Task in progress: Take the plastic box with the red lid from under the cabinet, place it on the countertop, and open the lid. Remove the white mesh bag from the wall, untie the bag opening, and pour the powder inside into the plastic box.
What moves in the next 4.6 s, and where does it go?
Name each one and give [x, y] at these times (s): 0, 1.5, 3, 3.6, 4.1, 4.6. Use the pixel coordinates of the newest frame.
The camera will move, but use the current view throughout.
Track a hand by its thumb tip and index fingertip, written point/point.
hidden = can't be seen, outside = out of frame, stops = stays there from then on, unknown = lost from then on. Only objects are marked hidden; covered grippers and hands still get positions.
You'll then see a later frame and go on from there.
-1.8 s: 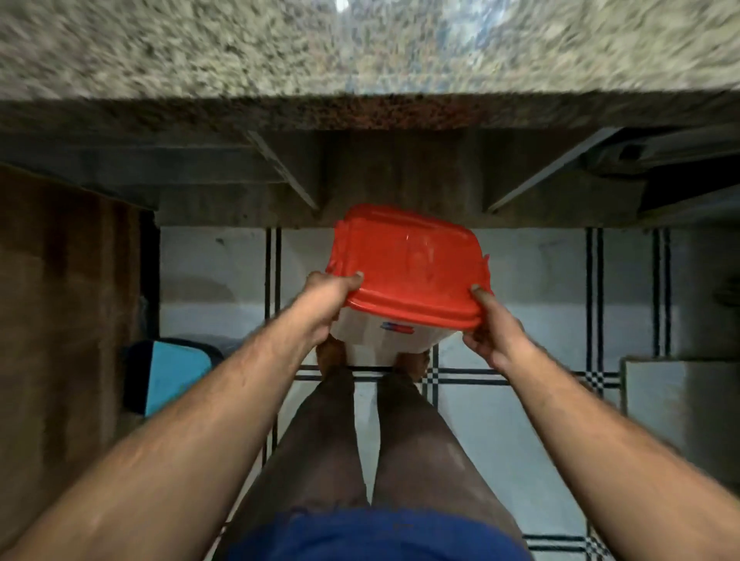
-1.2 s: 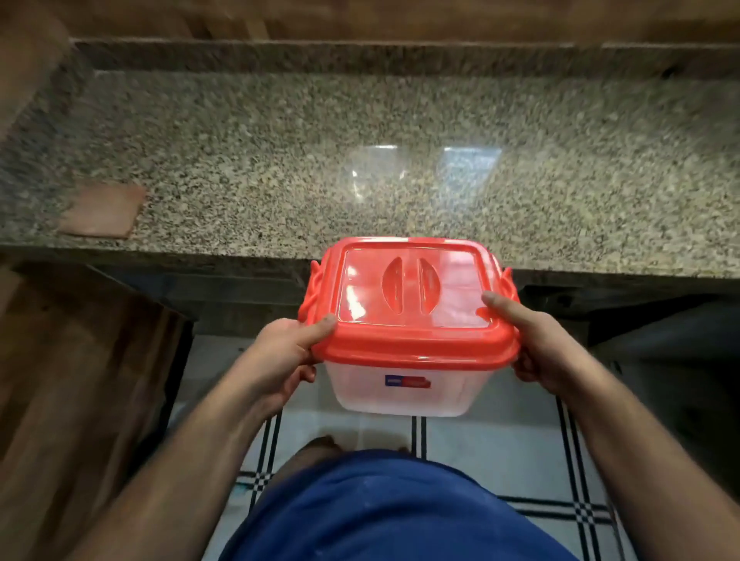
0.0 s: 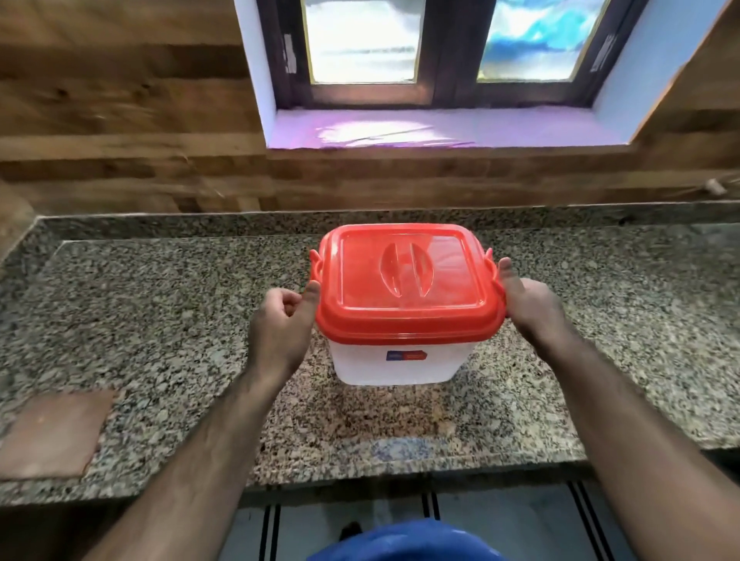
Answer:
translucent plastic box: [402, 360] [415, 298] stops
red plastic lid: [406, 279] [400, 291] [541, 214] [518, 312] [510, 330] [510, 330]
left hand: [316, 280]/[303, 299] [317, 263]/[307, 259] [457, 351]/[422, 335] [459, 343]/[436, 325] [452, 343]/[438, 336] [252, 228]/[232, 228]
right hand: [506, 257]/[490, 299] [485, 246]/[482, 274] [544, 250]/[541, 231] [527, 365]/[510, 355] [499, 215]/[508, 236] [250, 148]/[258, 132]

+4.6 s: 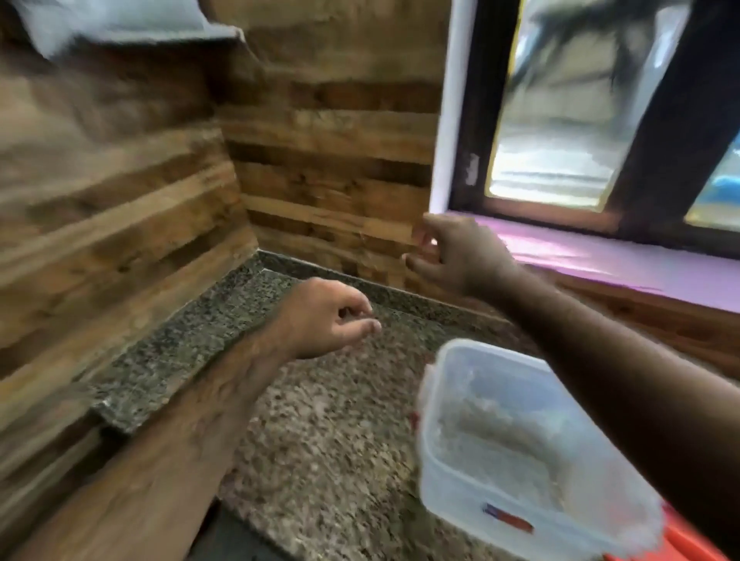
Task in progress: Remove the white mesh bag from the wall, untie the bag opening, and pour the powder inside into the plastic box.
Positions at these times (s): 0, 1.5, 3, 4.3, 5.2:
white mesh zipper bag: [104, 20] outside [323, 403] [293, 412] [291, 360]
left hand: [382, 324]/[368, 315] outside [313, 416]/[295, 435] [308, 425]/[282, 447] [312, 356]/[292, 388]
right hand: [405, 258]/[417, 246] outside [348, 336]/[343, 337] [303, 372]/[327, 389] [362, 286]/[396, 300]

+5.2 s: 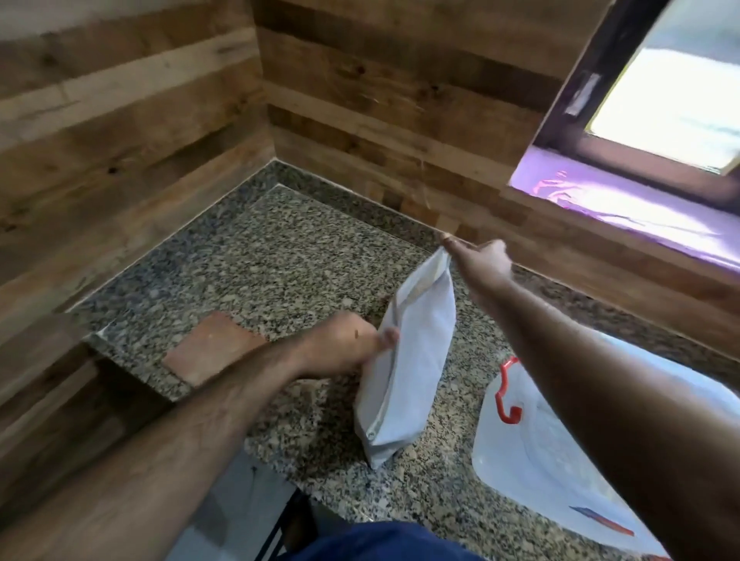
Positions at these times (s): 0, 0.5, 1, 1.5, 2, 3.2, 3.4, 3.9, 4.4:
white mesh zipper bag: [408, 356] [408, 348] [404, 353] [401, 351] [405, 341] [607, 216] [672, 216] [715, 254] [655, 259]
left hand: [402, 333]/[365, 363] [386, 307]/[370, 317] [403, 330]/[395, 343] [381, 297]/[369, 323] [380, 283]/[368, 314] [419, 125]/[413, 156] [482, 62]/[495, 117] outside outside/[689, 18]
right hand: [440, 237]/[472, 257] [476, 300]/[470, 313] [404, 291]/[420, 316] [394, 301]/[419, 323] [418, 288]/[433, 326] outside outside outside outside/[709, 337]

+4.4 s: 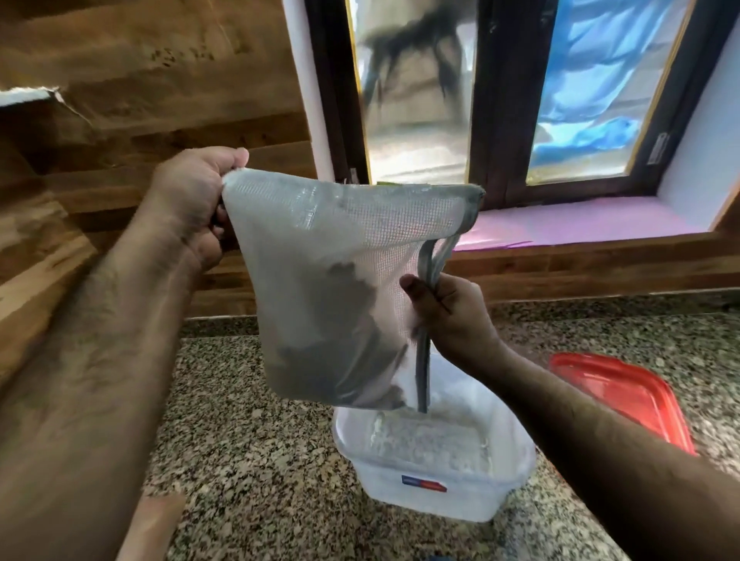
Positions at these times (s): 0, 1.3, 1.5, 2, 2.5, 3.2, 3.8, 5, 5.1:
white mesh zipper bag: [341, 289] [404, 317] [398, 319] [405, 330] [398, 340] [397, 351] [428, 354] [430, 368] [424, 368]
left hand: [248, 157]/[250, 185] [383, 176]/[374, 198] [396, 179]/[381, 197] [417, 186]/[401, 229] [324, 271]/[309, 285] [282, 326]/[309, 339] [325, 271]/[334, 306] [325, 281]/[349, 299] [306, 284]/[340, 298]
right hand: [407, 275]/[425, 312] [500, 319]/[507, 299] [504, 282]/[536, 256] [439, 242]/[441, 246] [450, 256]/[448, 265] [489, 295]/[479, 296] [548, 334]/[533, 340] [409, 314]/[418, 300] [399, 317]/[407, 301]

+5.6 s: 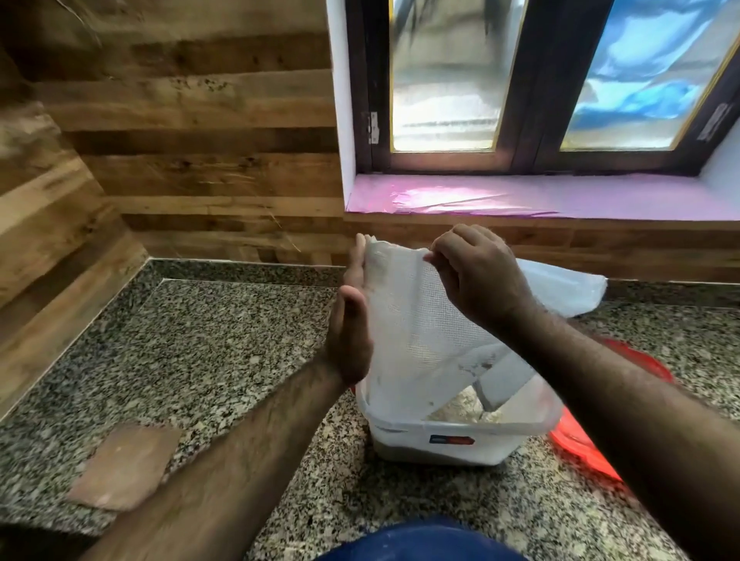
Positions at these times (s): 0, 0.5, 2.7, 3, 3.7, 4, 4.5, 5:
white mesh zipper bag: [439, 326] [445, 330] [431, 299] [438, 303] [453, 308] [445, 310] [450, 319] [455, 326]
left hand: [354, 279]/[357, 237] [374, 302]/[353, 256] unknown
right hand: [432, 250]/[442, 255] [434, 253]/[444, 257] [523, 340]/[529, 304] [538, 318]/[538, 301] [517, 358]/[522, 307] [518, 359]/[519, 336] [508, 331]/[557, 272] [513, 314]/[562, 233]

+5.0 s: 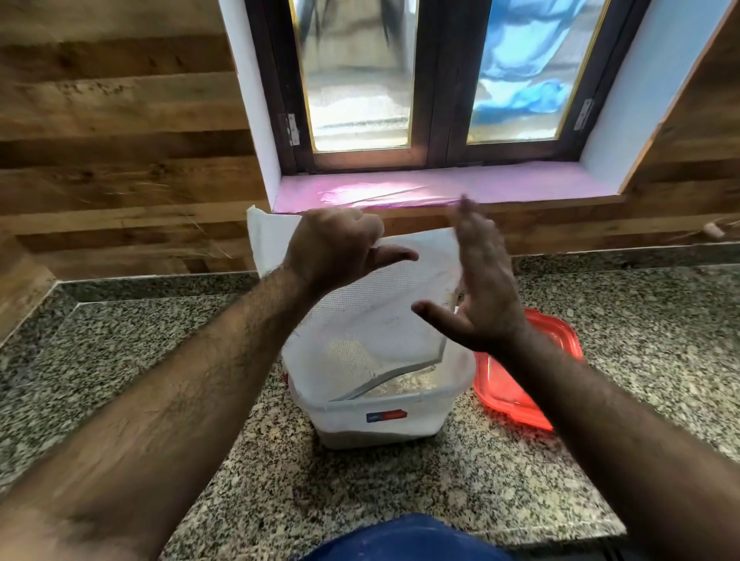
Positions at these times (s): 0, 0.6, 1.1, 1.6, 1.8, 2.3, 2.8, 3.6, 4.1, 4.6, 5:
white mesh zipper bag: [370, 307] [354, 303] [357, 289] [351, 252] [352, 285] [351, 298] [357, 276] [347, 283] [337, 244] [260, 248] [170, 364]
left hand: [408, 244]/[359, 246] [406, 236]/[363, 236] [384, 207]/[340, 223] [340, 171]/[303, 190] [386, 210]/[337, 213] [401, 227]/[361, 207] [373, 260]/[315, 180] [377, 215]/[326, 218] [266, 168]/[247, 213] [122, 226]/[155, 237] [56, 346]/[92, 359]
right hand: [413, 287]/[450, 212] [418, 256]/[419, 208] [432, 248]/[484, 195] [458, 223]/[456, 229] [422, 202]/[444, 157] [395, 226]/[397, 225] [400, 214]/[402, 209] [404, 194]/[412, 166] [435, 218]/[442, 236] [328, 243]/[331, 219] [209, 323]/[200, 314]

